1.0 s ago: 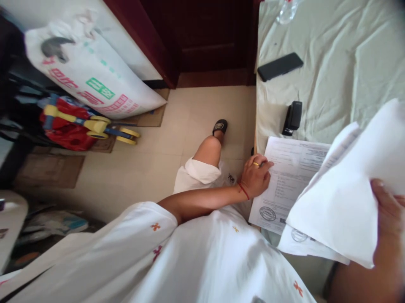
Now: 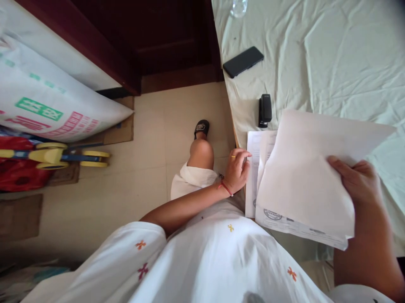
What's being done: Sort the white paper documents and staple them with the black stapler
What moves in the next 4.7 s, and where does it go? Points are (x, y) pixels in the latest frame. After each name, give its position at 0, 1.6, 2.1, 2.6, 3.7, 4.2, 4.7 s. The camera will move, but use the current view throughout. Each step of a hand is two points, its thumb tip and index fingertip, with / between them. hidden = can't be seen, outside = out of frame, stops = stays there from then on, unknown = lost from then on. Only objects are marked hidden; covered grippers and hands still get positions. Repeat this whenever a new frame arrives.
white paper sheets with blank top page: (310, 177) (369, 199) hidden hidden (284, 175) (278, 175) (279, 176)
stack of printed, stamped documents: (256, 173) (283, 179) (281, 175) (279, 157) stops
left hand: (247, 161)/(252, 158) (256, 184)/(261, 166) (261, 178)/(265, 164) (262, 177)/(262, 162) (249, 169)/(251, 158) (243, 168)/(247, 158) (244, 168)/(250, 161)
right hand: (324, 160)/(328, 161) (378, 179)/(364, 179) unknown

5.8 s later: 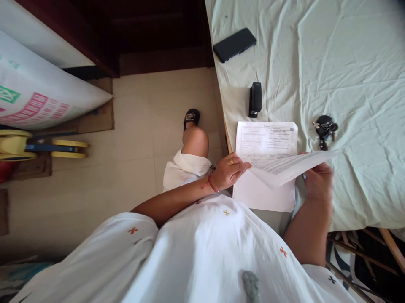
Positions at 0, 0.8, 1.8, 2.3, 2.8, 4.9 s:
white paper sheets with blank top page: (278, 173) (280, 177) (298, 193) (296, 194) (277, 180) (304, 200)
stack of printed, stamped documents: (267, 145) (267, 145) (266, 155) (267, 155) (269, 144) (269, 154)
left hand: (246, 168)/(254, 168) (249, 178)/(253, 176) (244, 128)/(239, 125) (244, 126)/(242, 128) (249, 127)/(251, 123) (247, 121)/(249, 125)
right hand: (297, 164)/(302, 160) (300, 167)/(307, 168) (322, 173)/(311, 172) (319, 176)/(309, 173) (300, 171)/(301, 167) (327, 179)/(313, 174)

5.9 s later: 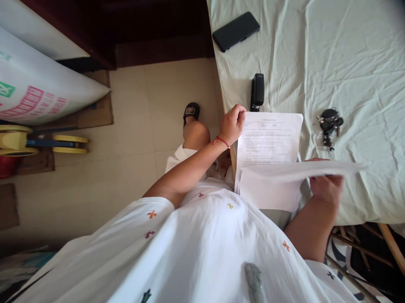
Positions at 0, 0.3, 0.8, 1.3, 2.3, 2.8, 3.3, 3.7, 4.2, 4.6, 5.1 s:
white paper sheets with blank top page: (284, 174) (278, 165) (275, 163) (292, 156) (274, 156) (278, 154) (305, 168) (277, 162) (271, 160) (267, 159) (266, 167)
stack of printed, stamped documents: (269, 145) (247, 139) (243, 139) (250, 147) (240, 151) (240, 152) (260, 153) (241, 148) hidden hidden hidden
left hand: (247, 110)/(246, 116) (247, 108)/(246, 114) (250, 113)/(249, 110) (247, 113)/(249, 110) (247, 112)/(247, 108) (245, 113)/(246, 108) (243, 112)/(244, 103) (244, 110)/(245, 102) (250, 115)/(247, 108) (251, 115)/(250, 112) (259, 128)/(263, 124)

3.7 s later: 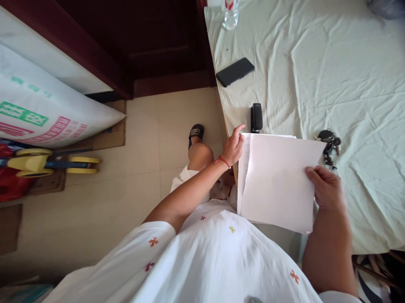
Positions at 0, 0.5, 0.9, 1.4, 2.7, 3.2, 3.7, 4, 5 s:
white paper sheets with blank top page: (280, 181) (274, 180) (270, 179) (270, 188) (271, 182) (271, 186) (270, 186) (269, 187) (271, 178)
left hand: (245, 134)/(245, 126) (251, 138)/(248, 130) (251, 139)/(250, 135) (259, 152)/(263, 147) (253, 143)/(250, 148) (257, 144)/(252, 152) (261, 151)/(258, 161) (259, 152)/(253, 165) (256, 134)/(258, 127)
right hand: (303, 169)/(305, 171) (296, 167)/(296, 168) (309, 162)/(309, 155) (278, 155)/(271, 150) (264, 141)/(262, 144) (262, 145)/(253, 142) (262, 144)/(255, 143) (264, 144)/(256, 142) (298, 176)/(299, 185)

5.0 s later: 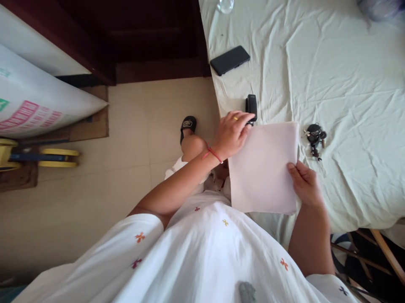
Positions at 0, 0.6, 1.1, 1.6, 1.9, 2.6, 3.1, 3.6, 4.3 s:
white paper sheets with blank top page: (264, 168) (264, 169) (269, 169) (271, 165) (271, 164) (272, 161) (272, 161) (270, 162) (269, 169)
left hand: (251, 126)/(253, 118) (258, 133)/(260, 131) (250, 156)/(239, 165) (242, 126)/(241, 125) (241, 124)/(240, 120) (242, 122)/(247, 121) (243, 120)/(257, 122) (241, 122)/(258, 120) (240, 134)/(243, 129)
right hand: (288, 166)/(288, 174) (289, 165)/(289, 175) (293, 162)/(290, 167) (290, 155)/(292, 161) (291, 153)/(290, 156) (291, 152)/(292, 156) (292, 152)/(290, 154) (292, 154)/(290, 156) (293, 165)/(292, 172)

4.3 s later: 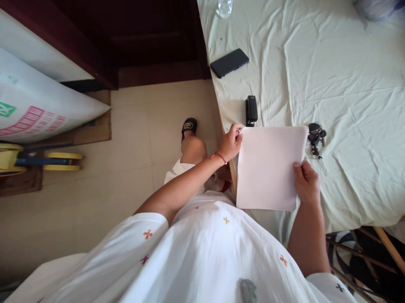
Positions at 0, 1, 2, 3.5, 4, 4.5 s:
white paper sheets with blank top page: (270, 167) (268, 167) (264, 167) (288, 180) (294, 171) (299, 161)
left hand: (241, 134)/(244, 129) (241, 135)/(242, 129) (243, 135)/(240, 137) (238, 133)/(237, 131) (243, 128)/(231, 131) (241, 126)/(240, 128)
right hand: (294, 164)/(294, 171) (290, 166)/(291, 167) (283, 167)/(289, 169) (312, 160)/(310, 162) unknown

